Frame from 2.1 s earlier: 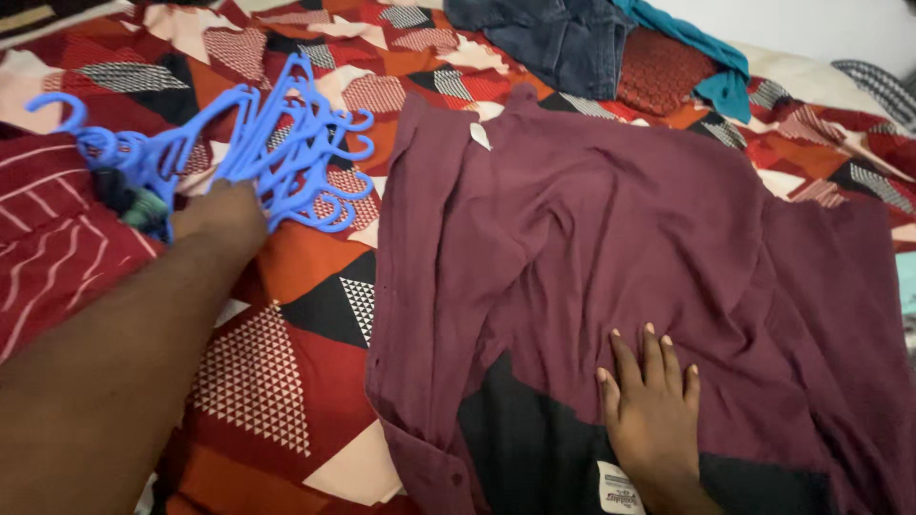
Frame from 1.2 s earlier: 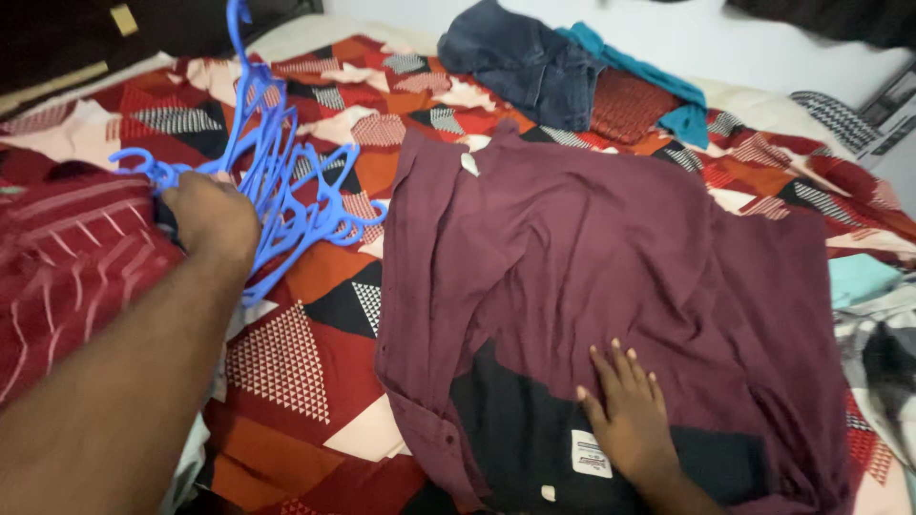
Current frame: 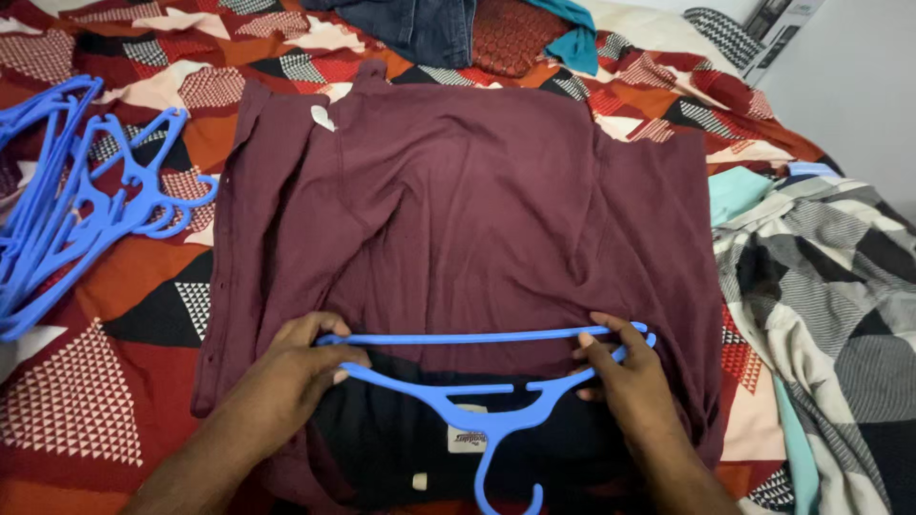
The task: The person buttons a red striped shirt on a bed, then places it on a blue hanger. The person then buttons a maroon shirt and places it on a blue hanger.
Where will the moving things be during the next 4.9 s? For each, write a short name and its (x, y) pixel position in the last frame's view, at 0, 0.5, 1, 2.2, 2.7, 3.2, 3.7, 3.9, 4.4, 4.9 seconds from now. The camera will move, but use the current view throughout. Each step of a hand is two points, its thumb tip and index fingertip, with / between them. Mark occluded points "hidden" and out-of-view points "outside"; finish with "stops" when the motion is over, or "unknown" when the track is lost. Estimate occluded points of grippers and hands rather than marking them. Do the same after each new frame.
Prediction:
maroon button-up shirt: (465, 265) (465, 265) (465, 265) (471, 263) (472, 274) (469, 294) (474, 287) (473, 289) (473, 286) (476, 282)
blue plastic hanger: (494, 401) (477, 429) outside stops
left hand: (346, 380)/(368, 359) (326, 373)/(348, 370) (313, 340)/(322, 307) (421, 424)/(386, 358) (427, 452)/(424, 392) (460, 492)/(445, 419) (456, 438)/(450, 429) (462, 442)/(450, 430) (462, 424)/(451, 425) (466, 426)/(468, 428)
right hand: (584, 337)/(595, 313) (549, 403)/(593, 341) (651, 355)/(718, 321) (554, 381)/(570, 352) (514, 473)/(517, 451) (498, 497)/(514, 480) (492, 440)/(498, 411) (490, 432)/(491, 414) (476, 448)/(477, 437) (483, 438)/(485, 428)

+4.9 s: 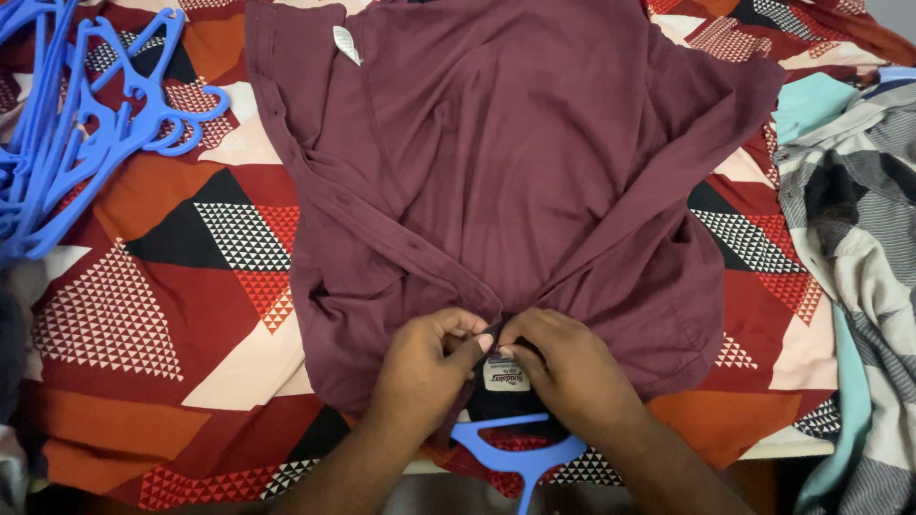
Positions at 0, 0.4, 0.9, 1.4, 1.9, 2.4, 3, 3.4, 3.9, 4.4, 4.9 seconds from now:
left hand: (490, 339)/(492, 342) (487, 341)/(489, 348) (490, 346)/(492, 349) (499, 356)/(492, 348) (487, 352)/(490, 341) (488, 354)/(484, 343) (484, 351)/(481, 340) (481, 347)/(484, 332) (483, 355)/(480, 346) (483, 339)/(487, 335) (485, 348)/(493, 335)

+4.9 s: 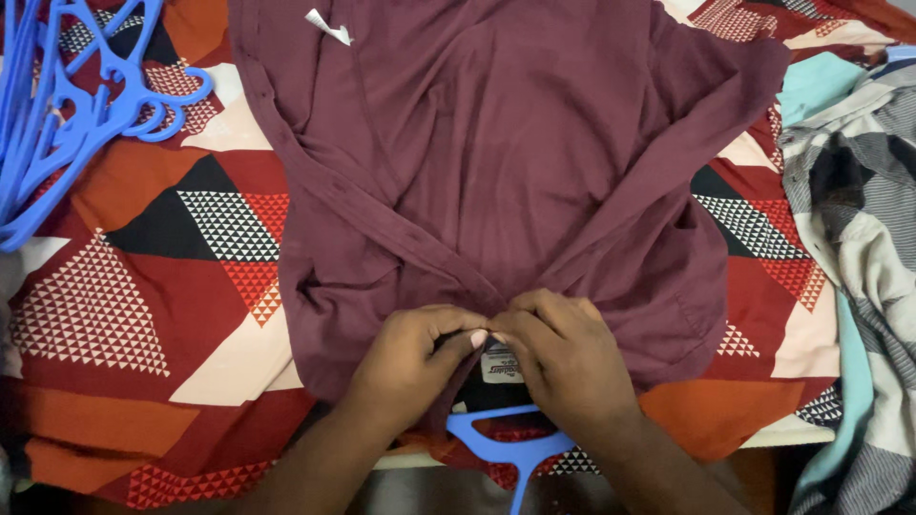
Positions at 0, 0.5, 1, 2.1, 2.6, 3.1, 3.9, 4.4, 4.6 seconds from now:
maroon button-up shirt: (502, 186) (500, 185) (500, 185) (502, 219) (494, 219) stops
left hand: (483, 337)/(492, 324) (482, 340)/(498, 334) (486, 340)/(492, 329) (319, 254)/(285, 220) (470, 320)/(459, 317) (489, 335)/(431, 349) (472, 329)/(468, 320) (477, 326)/(477, 326) (479, 329)/(476, 331)
right hand: (509, 339)/(495, 321) (498, 345)/(500, 329) (484, 415)/(495, 405) (520, 356)/(541, 373) (529, 321)/(528, 311) (510, 345)/(523, 329) (491, 328)/(496, 311) (503, 332)/(490, 305) (496, 332)/(498, 317)

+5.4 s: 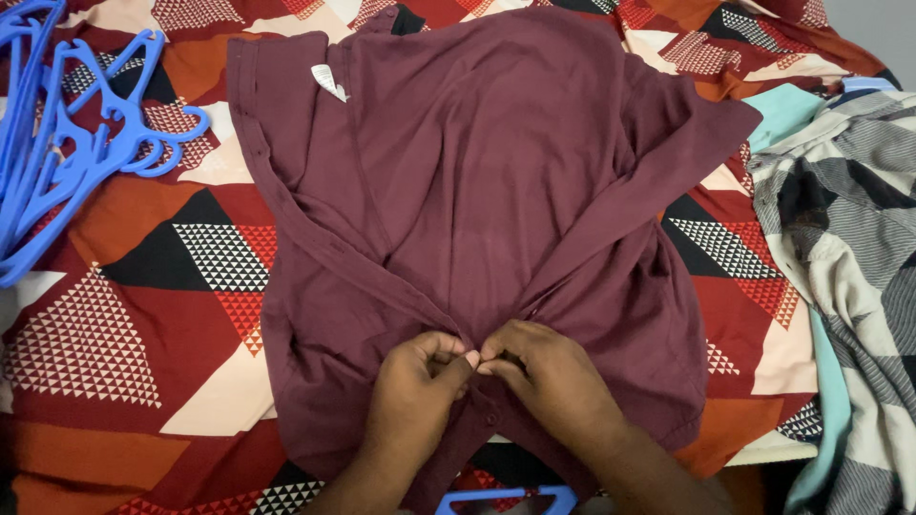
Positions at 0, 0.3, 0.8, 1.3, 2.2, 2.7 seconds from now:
right hand: (482, 368)/(491, 355) (484, 362)/(489, 352) (484, 362)/(490, 353) (492, 364)/(484, 357) (478, 370)/(456, 329) (485, 361)/(476, 337)

